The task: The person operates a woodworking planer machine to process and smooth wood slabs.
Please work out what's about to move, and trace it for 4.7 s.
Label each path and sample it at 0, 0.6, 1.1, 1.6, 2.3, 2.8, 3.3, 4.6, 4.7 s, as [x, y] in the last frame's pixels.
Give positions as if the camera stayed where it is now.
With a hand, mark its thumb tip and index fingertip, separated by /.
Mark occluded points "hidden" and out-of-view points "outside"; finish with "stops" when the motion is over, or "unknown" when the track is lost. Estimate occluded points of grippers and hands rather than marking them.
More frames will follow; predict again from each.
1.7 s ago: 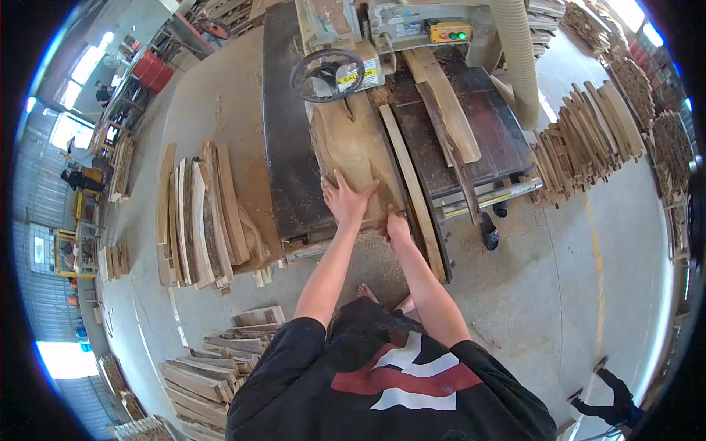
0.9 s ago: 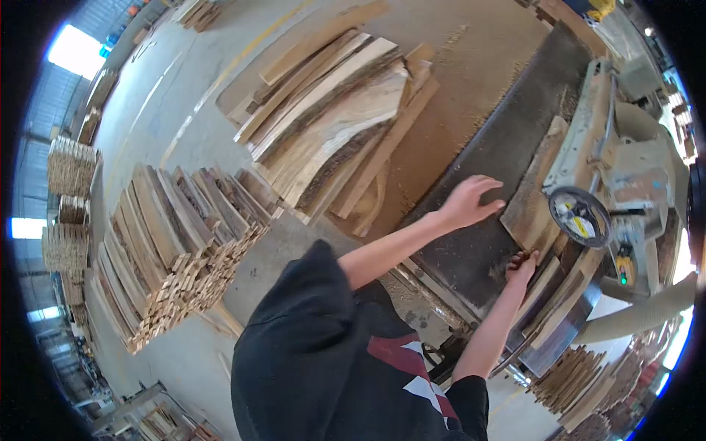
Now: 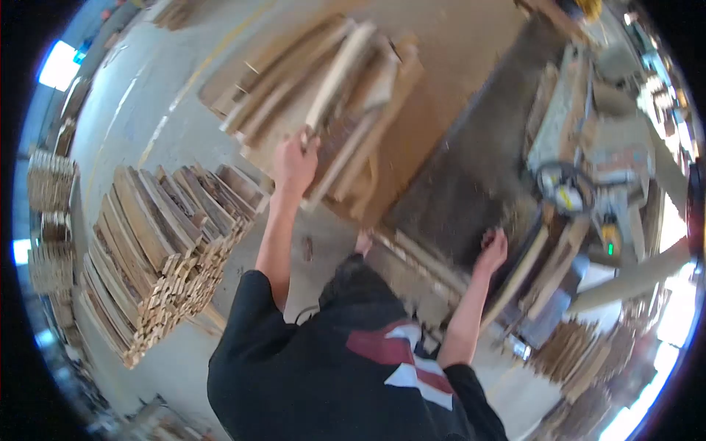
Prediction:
flat narrow wood plank: [334, 86] [450, 238] [488, 265] [520, 226] [529, 217] [531, 215] [532, 213] hidden hidden
tapered pale wood plank: [278, 79] [278, 79] [278, 79] [278, 79] [278, 79] [278, 79] [278, 79] [290, 70] [289, 74]
left hand: [317, 142]/[302, 126] [431, 279]/[431, 274] [479, 297]/[475, 276] [517, 246]/[512, 228] [530, 237]/[520, 215] [530, 238]/[521, 215] [534, 214]/[528, 191] [279, 97]/[269, 88] [284, 94]/[274, 83]
right hand: [500, 230]/[494, 231] [425, 317]/[407, 311] [450, 327]/[439, 319] [494, 279]/[477, 282] [504, 268]/[490, 274] [506, 270]/[488, 270] [521, 239]/[508, 240] [503, 246]/[498, 244] [500, 252]/[495, 249]

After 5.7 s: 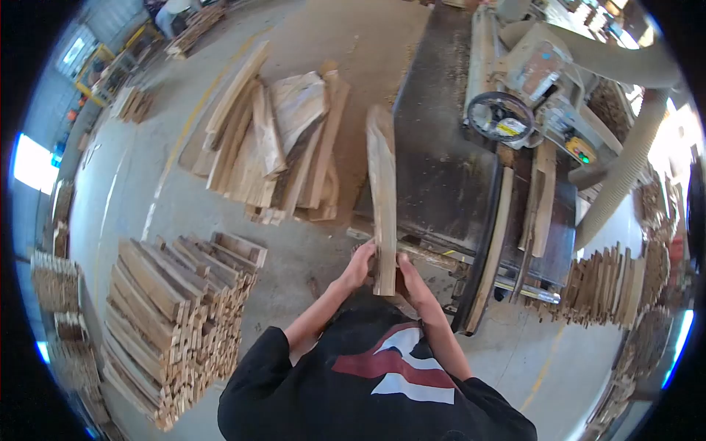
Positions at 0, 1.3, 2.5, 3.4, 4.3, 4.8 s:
wide live-edge wood slab: hidden [463, 79] [442, 84] [442, 202] [457, 218] [473, 217]
tapered pale wood plank: [383, 198] [486, 187] hidden hidden hidden hidden
left hand: [373, 246]/[376, 238] [487, 216]/[482, 200] [426, 107]/[414, 95] [415, 263]/[398, 235] [419, 278]/[413, 245] [439, 267]/[430, 234]
right hand: [402, 256]/[380, 258] [475, 248]/[458, 251] [477, 172]/[472, 173] [441, 274]/[449, 260] [446, 291]/[444, 286] [452, 276]/[472, 270]

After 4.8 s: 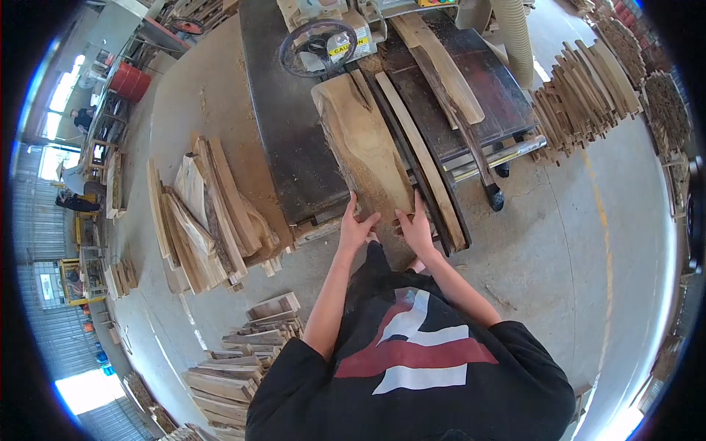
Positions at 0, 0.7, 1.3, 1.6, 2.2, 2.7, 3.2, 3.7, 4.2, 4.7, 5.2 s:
wide live-edge wood slab: [365, 149] [350, 109] [338, 81] [241, 57] stops
thick bark-edged wood piece: [190, 224] [190, 224] [190, 224] [190, 224] [183, 218] [278, 169] [379, 164] [357, 175] [333, 175] [340, 156] [333, 164]
long pale wood strip: [424, 158] [424, 158] [424, 158] [424, 158] [424, 158] [424, 158] [424, 158] [424, 158] [424, 158] [424, 158] [418, 143]
left hand: [378, 214]/[351, 192] [371, 180]/[338, 157] [344, 119]/[321, 108] [285, 168]/[280, 161] [197, 225]/[186, 235] [292, 203]/[292, 190] [390, 211]/[394, 207] [342, 198]/[381, 188] [327, 204]/[347, 198] [329, 197]/[335, 188] [337, 209]/[324, 204]
right hand: [400, 210]/[417, 189] [383, 168]/[398, 148] [358, 107]/[371, 93] [352, 123]/[352, 122] [346, 130]/[348, 135] [321, 210]/[317, 225] [403, 245]/[401, 246] [389, 259]/[396, 224] [368, 243]/[368, 236] [360, 223]/[370, 214] [424, 191]/[438, 174]

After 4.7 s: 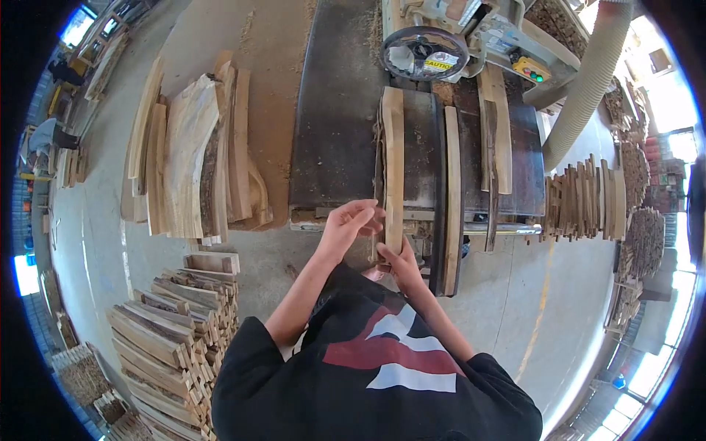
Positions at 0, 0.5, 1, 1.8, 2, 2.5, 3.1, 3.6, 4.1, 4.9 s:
thick bark-edged wood piece: [390, 171] [371, 171] [359, 158] [357, 150] [356, 149] [357, 151] [354, 155] [350, 164] [428, 180] [426, 107]
long pale wood strip: [452, 198] [451, 188] [447, 202] [363, 159] [365, 161] [368, 162] [360, 169] [405, 181] [451, 195] [444, 206]
left hand: [373, 213]/[379, 205] [360, 220]/[347, 208] [353, 219]/[342, 199] [357, 219]/[353, 207] [360, 222]/[345, 201] [360, 217]/[344, 201] [365, 221]/[348, 204] [348, 214]/[334, 188] [422, 227]/[407, 210] [428, 117]/[411, 109]
right hand: [381, 246]/[387, 237] [447, 241]/[465, 232] [452, 241]/[462, 234] [363, 218]/[368, 202] [364, 218]/[370, 200] [364, 216]/[368, 204] [363, 216]/[366, 204] [413, 239]/[424, 233] [461, 268]/[470, 263] [424, 156]/[409, 164]

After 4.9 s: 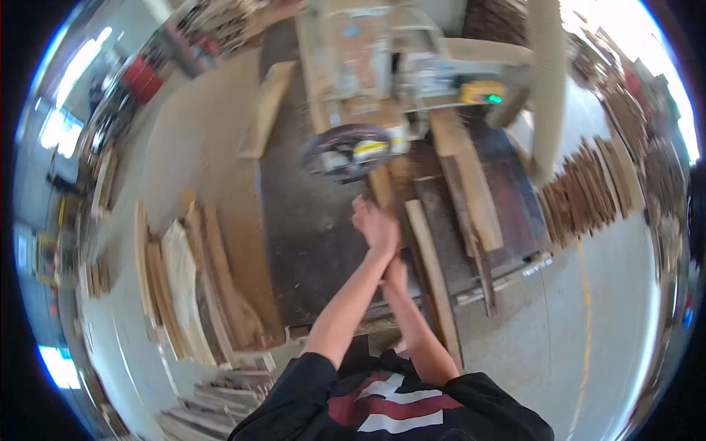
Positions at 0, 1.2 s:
wide live-edge wood slab: [266, 109] [340, 254]
left hand: [384, 207]/[366, 203] [352, 301]/[330, 286]
right hand: [391, 250]/[380, 262] [379, 328]/[386, 318]

